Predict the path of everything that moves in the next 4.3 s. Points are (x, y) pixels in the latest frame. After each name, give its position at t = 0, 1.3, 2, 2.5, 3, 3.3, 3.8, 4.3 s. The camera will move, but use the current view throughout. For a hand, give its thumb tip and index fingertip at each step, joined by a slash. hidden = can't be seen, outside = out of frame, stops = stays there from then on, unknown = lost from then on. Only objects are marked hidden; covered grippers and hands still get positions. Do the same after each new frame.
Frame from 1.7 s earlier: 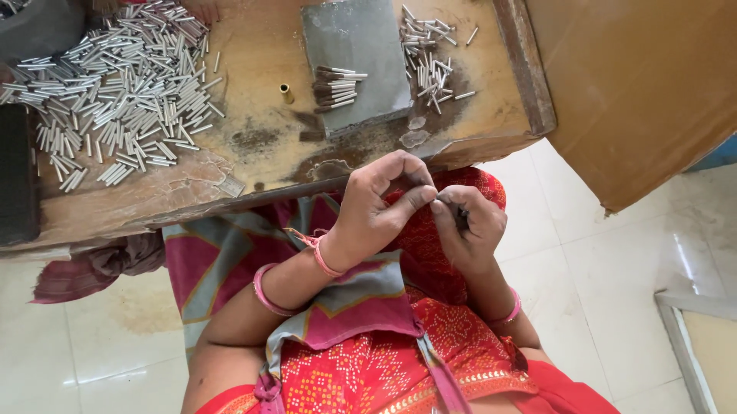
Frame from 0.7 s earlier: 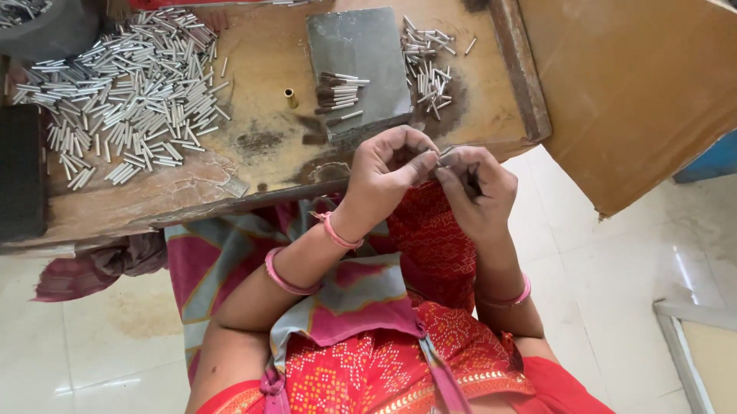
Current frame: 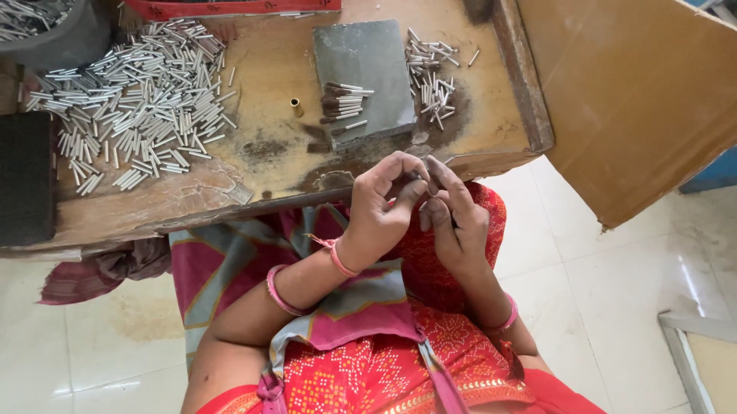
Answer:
small metal tube with brown bristles: (424, 187) (431, 204) (425, 194) (394, 165) (365, 137) (348, 121) stops
small metal tube with brown bristles: hidden hidden hidden (446, 120) (423, 131) (415, 145) (427, 136) (416, 150)
bunch of dark bristles: hidden (454, 226) (461, 207) (455, 139) (457, 142) (457, 144) (459, 148) hidden
left hand: (420, 184)/(422, 181) (427, 206)/(421, 198) (418, 198)/(414, 189) (384, 144)/(393, 130) (413, 133)/(421, 119) (413, 144)/(409, 142) (417, 132)/(415, 126) (413, 147)/(411, 145)
right hand: (434, 196)/(435, 160) (429, 216)/(432, 215) (437, 189)/(434, 198) (438, 131)/(450, 123) (441, 153)/(430, 127) (437, 165)/(426, 144) (449, 130)/(454, 123) (438, 167)/(429, 144)

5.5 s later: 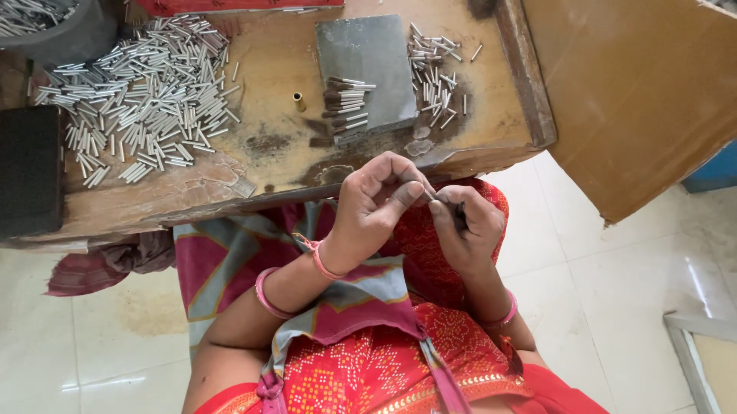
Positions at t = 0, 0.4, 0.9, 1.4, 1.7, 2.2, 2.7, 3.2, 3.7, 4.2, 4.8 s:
small metal tube with brown bristles: (428, 194) (431, 203) (422, 205) (361, 114) hidden hidden hidden hidden hidden hidden hidden
small metal tube with brown bristles: hidden hidden hidden (456, 106) (444, 108) (451, 104) (464, 104) (443, 127) (429, 173) (433, 190) (425, 190)
bunch of dark bristles: (457, 213) (449, 216) (447, 221) (471, 160) (484, 126) (481, 129) (493, 136) hidden hidden hidden hidden
left hand: (419, 188)/(418, 183) (425, 202)/(415, 197) (416, 196)/(409, 192) (355, 122)/(356, 102) (425, 124)/(426, 103) (445, 99)/(444, 101) (457, 104)/(455, 104) (439, 121)/(437, 119) (426, 173)/(423, 172) (421, 182)/(422, 173) (425, 187)/(421, 186)
right hand: (434, 200)/(440, 200) (429, 210)/(432, 206) (426, 207)/(431, 203) (456, 112)/(461, 108) (460, 122)/(464, 118) (457, 115)/(458, 104) (467, 115)/(466, 110) (463, 145)/(453, 117) (434, 195)/(433, 149) (443, 195)/(446, 160) (433, 196)/(438, 158)

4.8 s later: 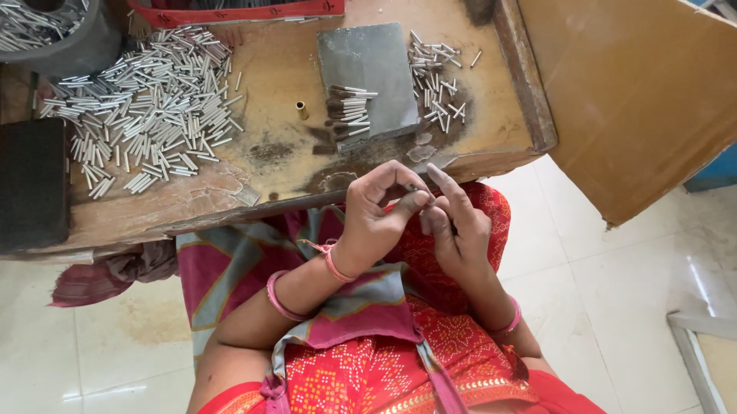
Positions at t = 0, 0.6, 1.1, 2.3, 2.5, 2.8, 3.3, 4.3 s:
small metal tube with brown bristles: (425, 198) (435, 205) (419, 208) (419, 191) (379, 143) hidden hidden hidden
small metal tube with brown bristles: hidden hidden hidden hidden hidden (462, 109) (445, 127) (441, 187)
bunch of dark bristles: hidden (453, 218) (447, 224) (456, 207) (466, 176) (478, 134) (473, 144) (461, 201)
left hand: (425, 196)/(421, 195) (423, 209)/(429, 201) (410, 200)/(408, 198) (411, 194)/(407, 185) (373, 148)/(370, 141) (363, 115)/(369, 100) (443, 117)/(440, 117) (431, 188)/(436, 180)
right hand: (433, 204)/(437, 167) (433, 206)/(435, 201) (426, 211)/(431, 211) (437, 186)/(438, 189) (465, 114)/(467, 104) (463, 120)/(468, 111) (447, 130)/(447, 128) (441, 192)/(446, 185)

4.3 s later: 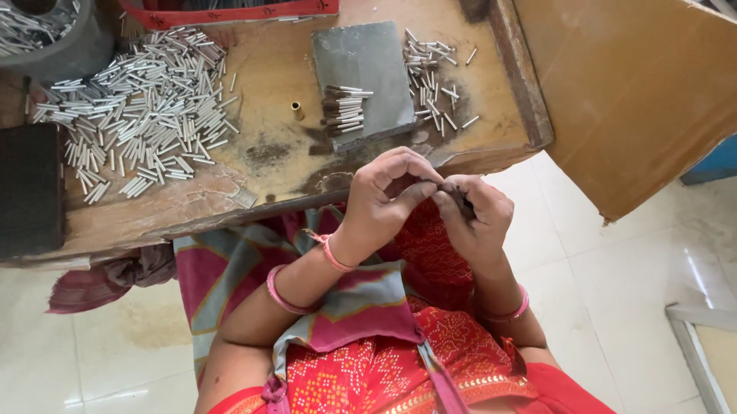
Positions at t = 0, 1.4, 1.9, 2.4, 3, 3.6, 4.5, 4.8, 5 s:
small metal tube with brown bristles: (439, 186) (428, 200) (436, 198) (429, 201) hidden hidden hidden hidden hidden
small metal tube with brown bristles: hidden hidden hidden hidden (445, 123) (429, 141) (424, 193) (396, 182) (428, 201)
bunch of dark bristles: (459, 200) hidden (459, 218) (454, 218) (470, 138) hidden hidden hidden (451, 217)
left hand: (429, 187)/(433, 179) (423, 184)/(424, 185) (431, 197)/(420, 191) (425, 200)/(420, 189) (390, 134)/(397, 124) (423, 135)/(421, 131) (419, 194)/(419, 190) (392, 179)/(393, 172) (419, 200)/(423, 194)
right hand: (439, 191)/(444, 183) (430, 211)/(434, 208) (435, 206)/(442, 202) (434, 202)/(438, 199) (456, 126)/(464, 122) (448, 157)/(439, 135) (429, 202)/(433, 165) (427, 205)/(417, 182) (428, 201)/(430, 198)

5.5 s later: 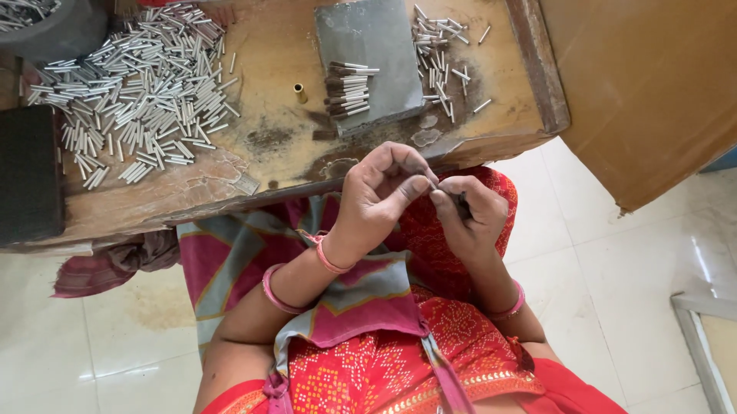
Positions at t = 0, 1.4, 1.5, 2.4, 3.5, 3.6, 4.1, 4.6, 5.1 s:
small metal tube with brown bristles: (434, 185) (380, 121) (364, 103) hidden hidden hidden hidden hidden hidden
small metal tube with brown bristles: (481, 106) (494, 95) (494, 101) (428, 160) (437, 192) (440, 189) (444, 197) (437, 172) (372, 92)
bunch of dark bristles: (462, 206) hidden hidden hidden (466, 209) (469, 206) (469, 214) (464, 191) hidden
left hand: (422, 179)/(421, 173) (377, 125)/(372, 114) (365, 111)/(360, 88) (421, 147)/(420, 146) (427, 178)/(427, 179) (431, 179)/(427, 176) (440, 196)/(427, 190) (420, 176)/(416, 169) (372, 103)/(374, 90)
right hand: (434, 193)/(441, 193) (496, 101)/(495, 90) (494, 110)/(505, 113) (447, 175)/(438, 148) (445, 198)/(450, 197) (446, 194)/(450, 194) (446, 198)/(449, 198) (445, 169)/(444, 174) (457, 109)/(467, 97)

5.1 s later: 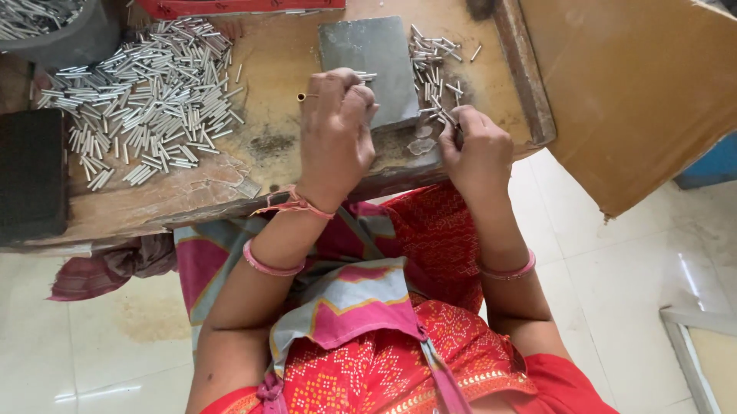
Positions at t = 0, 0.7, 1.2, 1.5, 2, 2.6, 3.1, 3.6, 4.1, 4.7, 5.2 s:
small metal tube with brown bristles: (448, 117) (428, 141) (422, 184) (441, 190) (435, 188) (433, 205) (394, 158) hidden hidden hidden hidden
small metal tube with brown bristles: hidden (446, 125) (446, 125) (446, 125) (446, 125) (446, 125) (446, 125) (439, 139) (417, 144) (420, 165) (436, 193)
bunch of dark bristles: hidden hidden hidden (459, 204) (460, 210) (456, 221) (461, 187) (466, 154) hidden hidden (462, 210)
left hand: (371, 117)/(374, 104) (420, 128)/(418, 126) (413, 173)/(413, 167) (428, 190)/(436, 181) (433, 194)/(432, 180) (431, 196)/(422, 190) (390, 161)/(384, 155) (402, 129)/(397, 111) (414, 138)/(413, 135) (412, 162)/(413, 156) (426, 188)/(427, 182)
right hand: (450, 124)/(459, 114) (445, 154)/(435, 132) (432, 187)/(426, 157) (440, 192)/(443, 187) (439, 197)/(444, 200) (437, 208)/(440, 205) (457, 141)/(459, 143) (447, 145)/(454, 141) (443, 156)/(431, 135) (435, 179)/(426, 157) (437, 199)/(445, 192)

